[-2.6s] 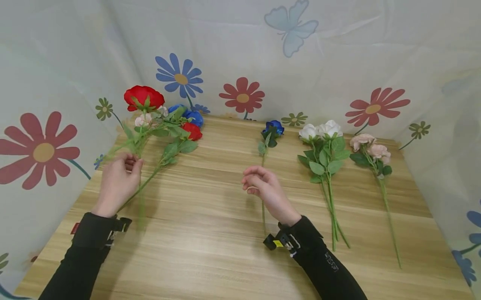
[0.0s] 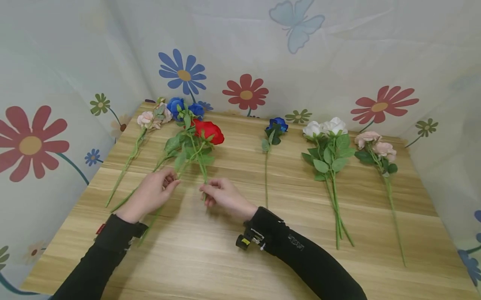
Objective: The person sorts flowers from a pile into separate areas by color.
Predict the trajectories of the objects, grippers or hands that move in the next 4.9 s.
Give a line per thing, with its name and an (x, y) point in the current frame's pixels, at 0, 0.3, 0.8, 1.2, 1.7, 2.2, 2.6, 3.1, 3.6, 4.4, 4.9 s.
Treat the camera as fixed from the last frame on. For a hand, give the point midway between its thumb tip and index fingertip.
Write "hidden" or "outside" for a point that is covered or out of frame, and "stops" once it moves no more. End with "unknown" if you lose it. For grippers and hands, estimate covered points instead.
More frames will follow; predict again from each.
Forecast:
large red rose: (185, 163) (176, 159) (139, 147) (145, 136) (163, 130) (198, 126) (223, 142) (231, 156) (229, 157) (230, 153) (230, 153)
leafy blue rose: (190, 142) (192, 144) (184, 141) (178, 138) stops
blue rose: (198, 147) (200, 148) (194, 147) (184, 149) stops
left hand: (183, 182) (172, 181) (146, 170) (154, 158) (172, 147) (204, 140) (228, 153) (235, 168) (231, 174) (231, 174) (223, 164)
right hand: (205, 189) (209, 188) (195, 198) (182, 206) (205, 194) (246, 169) (263, 167) (264, 171) (264, 173) (265, 173) (271, 170)

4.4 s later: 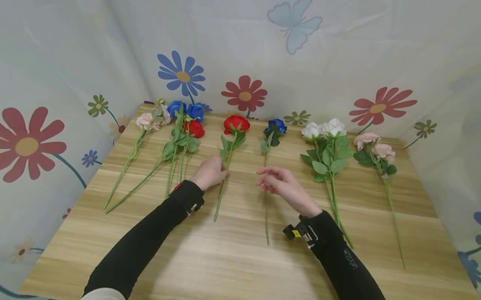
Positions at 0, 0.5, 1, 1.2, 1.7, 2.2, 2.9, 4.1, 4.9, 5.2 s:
leafy blue rose: (175, 147) (175, 147) (175, 147) (175, 147) (175, 147) (175, 147) (165, 149) (166, 131) (210, 126) (232, 122)
left hand: (230, 175) (222, 166) (189, 160) (180, 162) (175, 168) (175, 172) (178, 175) (181, 163) (219, 163) (238, 164)
right hand: (264, 174) (270, 172) (276, 169) (275, 169) (274, 171) (273, 169) (271, 171) (270, 171) (264, 179) (257, 187)

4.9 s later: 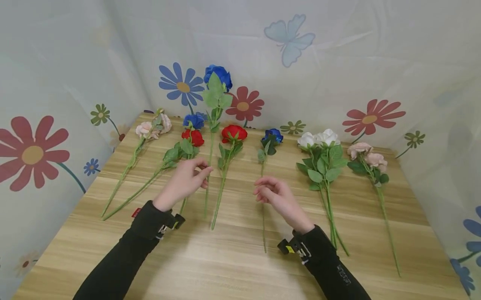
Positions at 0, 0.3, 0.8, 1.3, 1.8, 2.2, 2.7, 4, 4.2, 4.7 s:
leafy blue rose: (213, 129) (231, 127) (243, 133) (250, 142) (268, 151) (270, 156) (267, 163) (262, 168) (264, 169) (267, 169)
left hand: (217, 170) (236, 171) (252, 176) (255, 178) (223, 170) (208, 168) (208, 170) (204, 173) (202, 172) (197, 171)
right hand: (261, 185) (254, 193) (248, 203) (254, 207) (272, 209) (279, 214) (280, 219) (272, 215) (274, 215) (276, 214)

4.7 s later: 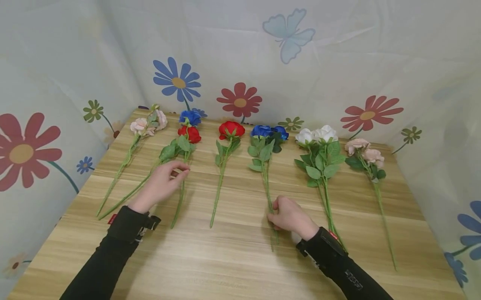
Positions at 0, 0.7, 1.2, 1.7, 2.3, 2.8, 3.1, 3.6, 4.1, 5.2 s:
blue rose: (186, 156) (186, 156) (186, 156) (186, 156) (186, 156) (182, 151) (182, 148) (193, 139) (218, 139) (240, 147)
left hand: (194, 169) (181, 170) (185, 172) (189, 171) (189, 173) (188, 170) (189, 167) (200, 160) (223, 164) (252, 173)
right hand: (274, 211) (278, 185) (280, 182) (279, 181) (276, 182) (275, 183) (274, 183) (273, 184) (264, 189) (253, 200)

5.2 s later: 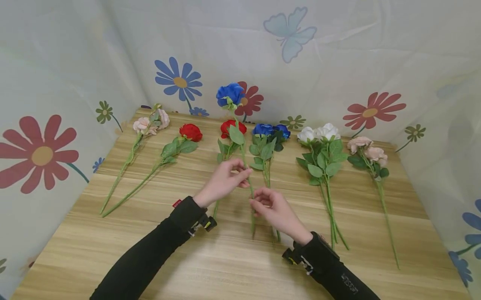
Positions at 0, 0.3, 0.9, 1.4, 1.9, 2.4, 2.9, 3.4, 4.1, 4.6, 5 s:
blue rose: (241, 146) (243, 148) (252, 154) (271, 153) (286, 156) (281, 163) (280, 164) (282, 164) (279, 164) stops
left hand: (254, 172) (256, 173) (250, 171) (229, 166) (213, 164) (211, 165) (210, 165) (209, 165) stops
right hand: (254, 199) (255, 199) (260, 200) (276, 198) (288, 199) (286, 206) (286, 209) (286, 201) (280, 199) (278, 203) (281, 198)

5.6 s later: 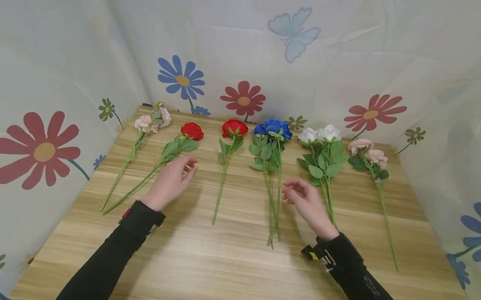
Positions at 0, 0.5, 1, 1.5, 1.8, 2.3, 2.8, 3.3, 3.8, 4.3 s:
small red rose: (163, 161) (163, 161) (163, 161) (163, 161) (163, 161) (162, 161) (161, 162) (167, 158) (187, 152) (211, 157)
left hand: (203, 165) (185, 162) (167, 160) (164, 168) (165, 170) (158, 174) (152, 177) (163, 175) (189, 170) (216, 172)
right hand: (287, 185) (279, 178) (266, 176) (247, 173) (243, 173) (242, 175) (242, 176) (248, 178) (257, 180) (262, 180)

